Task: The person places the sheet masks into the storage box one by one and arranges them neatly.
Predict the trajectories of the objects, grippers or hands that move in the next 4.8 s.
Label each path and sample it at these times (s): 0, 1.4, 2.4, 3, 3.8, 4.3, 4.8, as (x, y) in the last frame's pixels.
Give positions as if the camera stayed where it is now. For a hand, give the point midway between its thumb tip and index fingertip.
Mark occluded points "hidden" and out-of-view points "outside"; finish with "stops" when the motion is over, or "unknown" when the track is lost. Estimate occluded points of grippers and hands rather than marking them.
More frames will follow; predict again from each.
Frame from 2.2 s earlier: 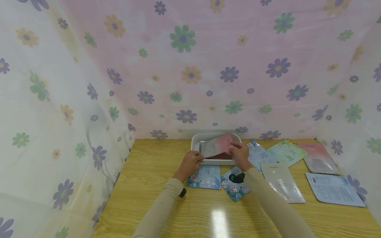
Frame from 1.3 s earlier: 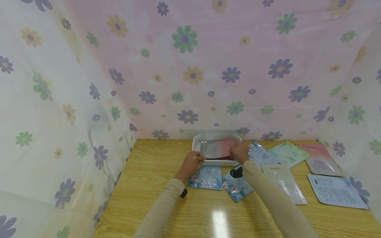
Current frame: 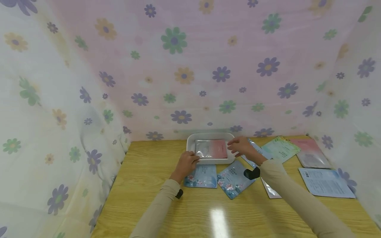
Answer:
cream and silver sheet mask packet: (274, 184) (274, 184) (274, 184) (277, 177) (275, 175) stops
right hand: (232, 146) (280, 167) (291, 196) (294, 194) (300, 187) (292, 187) (295, 183)

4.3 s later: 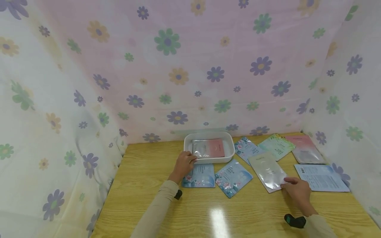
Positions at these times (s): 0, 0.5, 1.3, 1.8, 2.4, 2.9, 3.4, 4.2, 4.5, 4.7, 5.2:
cream and silver sheet mask packet: (268, 172) (269, 171) (268, 165) (270, 159) (264, 152) (254, 149) (241, 149) (224, 145) (221, 143) (218, 143) (213, 140)
right hand: (289, 183) (291, 179) (288, 173) (291, 164) (286, 158) (277, 152) (265, 148) (247, 141) (242, 139) (239, 139) (232, 136)

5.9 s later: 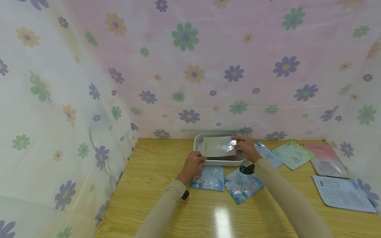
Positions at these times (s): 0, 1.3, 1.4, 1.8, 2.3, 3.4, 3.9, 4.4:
right hand: (238, 142) (237, 146) (238, 145) (243, 148) (262, 153) (310, 164) (336, 173) (360, 181)

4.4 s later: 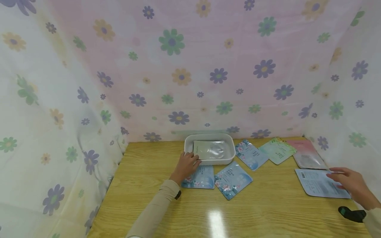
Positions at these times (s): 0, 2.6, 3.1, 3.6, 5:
pale blue mask packet with printed text: (322, 183) hidden hidden hidden (249, 160)

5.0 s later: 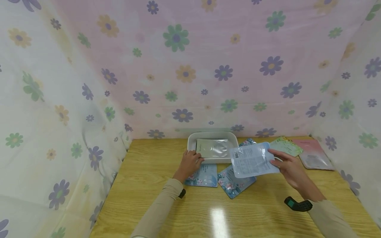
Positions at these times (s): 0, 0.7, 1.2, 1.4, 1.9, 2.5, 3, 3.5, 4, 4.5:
pale blue mask packet with printed text: (254, 160) (239, 154) (228, 144) (223, 142) (214, 144) (213, 147) stops
right hand: (274, 155) (257, 146) (245, 139) (240, 138) (228, 140) (228, 145) (229, 147) (229, 147) (230, 145) (231, 149)

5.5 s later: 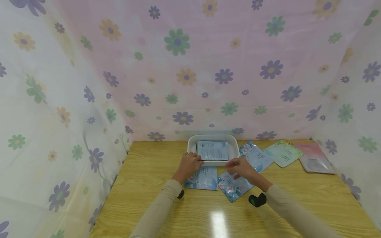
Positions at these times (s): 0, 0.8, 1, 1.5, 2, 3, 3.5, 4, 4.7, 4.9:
blue floral sheet mask packet: (202, 178) (202, 178) (202, 178) (202, 178) (201, 181) (202, 182) (204, 182) (211, 181) (222, 178) (225, 175)
right hand: (230, 169) (223, 174) (220, 175) (218, 175) (217, 177) (216, 180) (220, 180) (228, 178) (240, 175) (244, 172)

